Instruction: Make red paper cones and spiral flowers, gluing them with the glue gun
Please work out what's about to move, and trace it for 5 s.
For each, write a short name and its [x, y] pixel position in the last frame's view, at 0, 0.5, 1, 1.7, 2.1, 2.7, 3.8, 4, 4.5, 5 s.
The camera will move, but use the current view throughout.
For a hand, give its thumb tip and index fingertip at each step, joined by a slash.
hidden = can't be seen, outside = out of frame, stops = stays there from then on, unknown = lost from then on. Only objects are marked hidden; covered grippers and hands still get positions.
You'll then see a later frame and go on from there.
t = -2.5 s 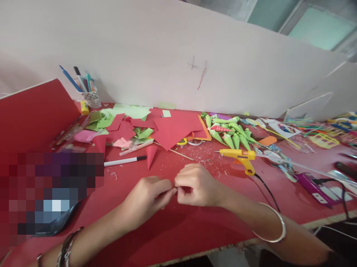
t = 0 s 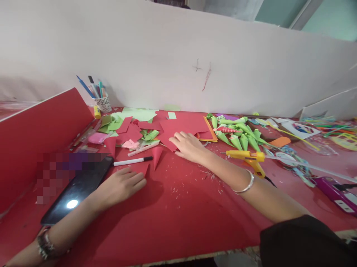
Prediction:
small folded red paper piece: [140, 168] [140, 168] [147, 159] stops
red paper sheet: [172, 140] [172, 139] [180, 157] [186, 189] [183, 188] [180, 186] [181, 186] [181, 186] [182, 187] [185, 181]
right hand: [177, 150]/[173, 143] [177, 144]/[173, 139] [190, 160]/[185, 162] [201, 194]/[199, 198] [185, 184]/[191, 186] [183, 179]/[188, 182] [183, 178]/[188, 181] [183, 178]/[188, 181] [184, 178]/[189, 182] [189, 216]/[181, 209]

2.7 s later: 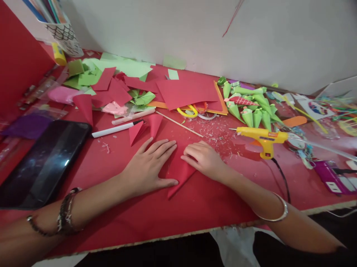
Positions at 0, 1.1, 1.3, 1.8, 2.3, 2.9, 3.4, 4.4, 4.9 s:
red paper sheet: [180, 168] [180, 168] [181, 168] [182, 169] [187, 163] [189, 164] [190, 163] [198, 171] [183, 183]
left hand: [178, 182]/[179, 146] [176, 189]/[177, 148] [174, 189]/[180, 157] [172, 195]/[183, 171] [167, 197]/[181, 169] [166, 196]/[183, 167] [165, 197]/[182, 167] [164, 153]/[170, 154] [164, 185]/[177, 170]
right hand: [181, 157]/[186, 159] [182, 155]/[187, 158] [182, 155]/[187, 158] [182, 155]/[187, 159] [187, 198]/[177, 190] [203, 185]/[193, 174] [215, 166]/[208, 155] [207, 188]/[212, 145] [195, 179]/[184, 173]

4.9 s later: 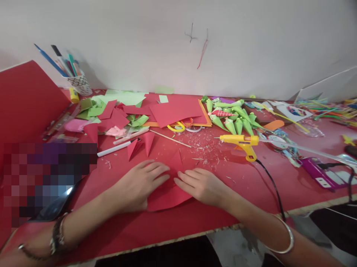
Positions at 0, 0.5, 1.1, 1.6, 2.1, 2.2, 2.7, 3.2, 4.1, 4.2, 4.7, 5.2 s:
red paper sheet: [171, 185] [170, 181] [169, 175] [168, 175] [170, 173] [170, 173] [168, 174] [170, 170] [170, 174] [171, 173] [166, 170] [177, 175]
left hand: [160, 193]/[170, 178] [155, 197]/[162, 190] [157, 189]/[152, 188] [156, 181]/[147, 187] [165, 210]/[174, 189] [164, 212]/[175, 187] [144, 208]/[155, 189] [140, 206]/[151, 190] [139, 199]/[148, 191] [138, 199]/[149, 190] [142, 191]/[150, 187] [172, 184]/[175, 172]
right hand: [185, 184]/[176, 181] [180, 194]/[176, 189] [175, 186]/[180, 187] [174, 179]/[180, 180] [174, 177]/[180, 181] [174, 177]/[180, 181] [175, 177]/[180, 181] [168, 193]/[154, 189] [194, 196]/[186, 187] [197, 195]/[189, 186] [179, 179]/[171, 175] [188, 157]/[179, 164]

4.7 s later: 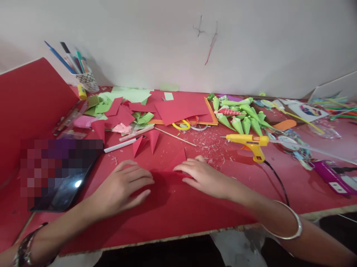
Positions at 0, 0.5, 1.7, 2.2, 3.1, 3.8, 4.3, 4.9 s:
red paper sheet: [170, 168] [181, 173] [183, 171] [184, 172] [183, 171] [182, 175] [181, 175] [180, 171]
red rectangular paper strip: hidden [193, 176] [195, 174] [196, 174] [200, 172] [200, 168] [216, 170] [189, 150]
left hand: [147, 188]/[155, 184] [176, 182]/[179, 170] [184, 174]/[182, 160] [184, 176]/[185, 159] [184, 182]/[192, 166] [188, 197]/[195, 173] [189, 196]/[195, 173] [178, 172]/[178, 160]
right hand: [184, 178]/[175, 173] [193, 156]/[183, 163] [193, 156]/[188, 156] [194, 158]/[190, 157] [203, 168]/[197, 164] [206, 176]/[201, 172] [219, 178]/[214, 175] [199, 158]/[193, 152]

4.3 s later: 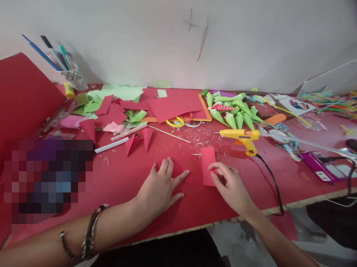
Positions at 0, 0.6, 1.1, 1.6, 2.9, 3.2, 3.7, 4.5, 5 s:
red paper sheet: [176, 172] [173, 168] [168, 166] [168, 162] [172, 173] [172, 178] [171, 185] [171, 187] [167, 169]
red rectangular paper strip: [209, 165] [180, 146] [132, 123] [107, 110] [111, 111] stops
left hand: [183, 193]/[189, 169] [171, 170]/[171, 157] [130, 129]/[124, 142] [123, 122]/[120, 120] [158, 171]/[169, 168] [158, 182]/[160, 182] [155, 190]/[166, 185] [164, 209]/[171, 178] [155, 176]/[149, 180]
right hand: [212, 173]/[208, 171] [191, 154]/[185, 149] [173, 161]/[170, 143] [172, 173]/[167, 146] [183, 160]/[183, 163] [186, 173]/[183, 176] [182, 185]/[172, 183] [182, 185]/[173, 184] [176, 169]/[182, 174]

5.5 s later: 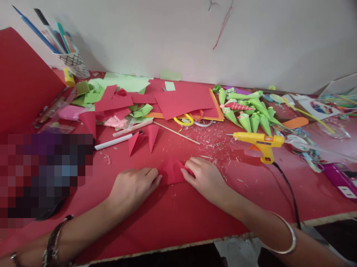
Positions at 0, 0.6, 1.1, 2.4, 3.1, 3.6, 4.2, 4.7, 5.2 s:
red paper sheet: [171, 172] [172, 171] [173, 170] [172, 172] [174, 169] [176, 173] [178, 174] [180, 168] [178, 154]
left hand: [157, 175]/[149, 183] [159, 177]/[156, 169] [154, 177]/[160, 169] [156, 184]/[175, 167] [149, 190]/[172, 165] [149, 192]/[174, 166] [149, 192]/[175, 166] [172, 192]/[182, 162] [167, 152]/[163, 155]
right hand: [185, 167]/[189, 174] [186, 166]/[188, 173] [187, 166]/[188, 172] [186, 166]/[186, 170] [162, 219]/[155, 187] [196, 198]/[186, 181] [202, 183]/[194, 170] [191, 171]/[184, 161] [190, 153]/[186, 147]

